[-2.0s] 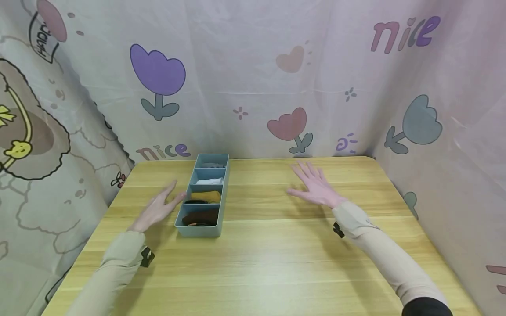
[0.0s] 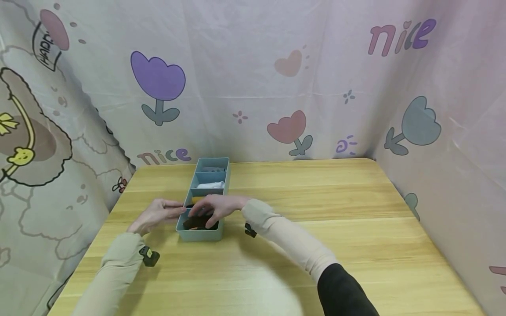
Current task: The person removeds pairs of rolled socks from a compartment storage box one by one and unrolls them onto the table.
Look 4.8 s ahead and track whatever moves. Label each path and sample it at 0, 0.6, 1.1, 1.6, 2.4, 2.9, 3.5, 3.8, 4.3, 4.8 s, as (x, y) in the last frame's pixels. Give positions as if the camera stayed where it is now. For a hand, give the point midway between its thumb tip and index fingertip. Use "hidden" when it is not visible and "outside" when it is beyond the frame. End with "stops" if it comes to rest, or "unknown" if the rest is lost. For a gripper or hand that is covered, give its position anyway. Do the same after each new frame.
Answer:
brown sock with orange trim: (199, 222) (199, 223) (199, 223) (198, 220) (221, 212) (243, 211) (265, 212) (266, 214) (268, 216) (269, 217)
left hand: (178, 209) (177, 210) (177, 209) (177, 209) (178, 209) (184, 196) (245, 206) (249, 212) stops
right hand: (191, 224) (191, 229) (190, 229) (188, 225) (215, 215) (239, 215) (261, 215) (264, 216) (265, 210) (264, 208)

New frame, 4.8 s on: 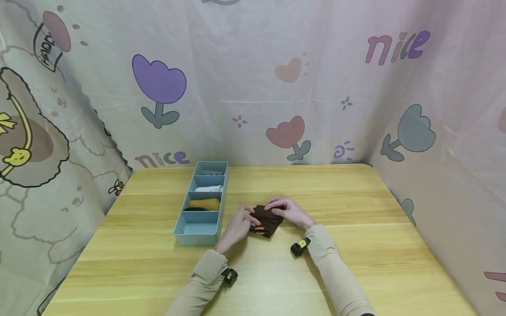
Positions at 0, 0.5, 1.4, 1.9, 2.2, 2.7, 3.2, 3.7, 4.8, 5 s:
left hand: (246, 217) (255, 228) (254, 229) (255, 229) (255, 229) (254, 232) (253, 235) stops
right hand: (263, 212) (261, 213) (259, 209) (258, 202) (259, 200) (253, 206) (255, 200) (253, 200) (255, 192) (254, 194)

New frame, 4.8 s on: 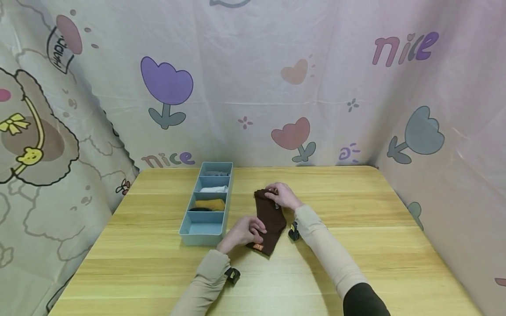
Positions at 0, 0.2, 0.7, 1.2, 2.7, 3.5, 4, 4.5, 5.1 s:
brown sock with orange trim: (271, 219) (271, 219) (271, 218) (271, 219) (272, 220) (269, 216) (270, 210) (268, 206) (269, 203)
left hand: (258, 239) (258, 239) (258, 239) (258, 239) (257, 240) (250, 228) (253, 217) (249, 206) (249, 197)
right hand: (260, 193) (258, 194) (262, 189) (260, 191) (259, 196) (272, 198) (282, 203) (287, 208) (288, 215)

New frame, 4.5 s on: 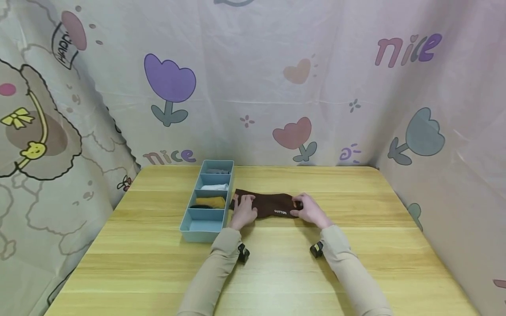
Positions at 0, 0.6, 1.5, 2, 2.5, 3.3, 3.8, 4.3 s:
brown sock with orange trim: (268, 205) (269, 201) (265, 199) stops
left hand: (250, 205) (250, 195) (247, 190) (246, 190) (246, 188) (245, 185) (244, 182) (246, 178)
right hand: (287, 207) (288, 214) (280, 215) (276, 215) (275, 216) (273, 214) (273, 209) (271, 209)

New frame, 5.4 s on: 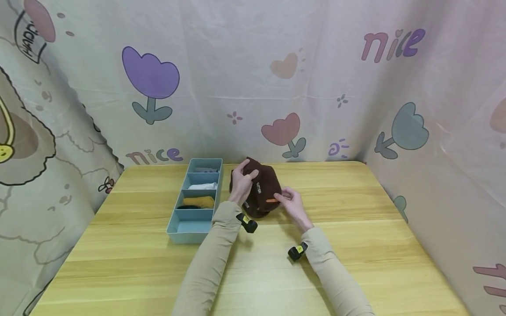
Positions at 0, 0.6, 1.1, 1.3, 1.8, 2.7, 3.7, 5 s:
brown sock with orange trim: (266, 184) (276, 191) (273, 186) stops
brown sock with orange trim: (250, 205) (250, 205) (241, 189) (239, 188) (240, 187) (238, 189) (243, 191) (243, 191)
left hand: (249, 165) (254, 180) (260, 188) (259, 187) (257, 191) (256, 186) (228, 183) (171, 201)
right hand: (271, 194) (287, 199) (272, 208) (272, 208) (271, 207) (272, 204) (257, 200) (187, 201)

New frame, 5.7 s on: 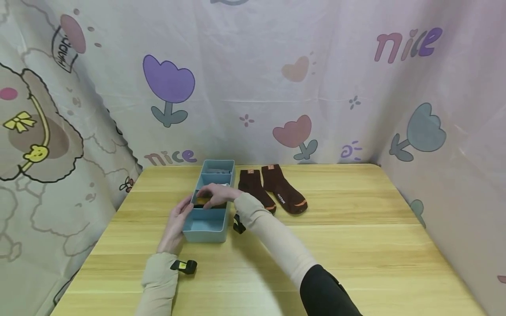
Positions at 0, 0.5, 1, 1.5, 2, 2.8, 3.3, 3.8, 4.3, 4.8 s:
mustard and dark striped sock pair: (204, 202) (205, 202) (204, 203) (205, 203) (204, 198) (233, 203) (262, 214) (293, 227) (312, 231) (315, 237)
right hand: (193, 204) (190, 208) (190, 209) (189, 208) (193, 199) (225, 202) (257, 216) (288, 230) (306, 235) (313, 233)

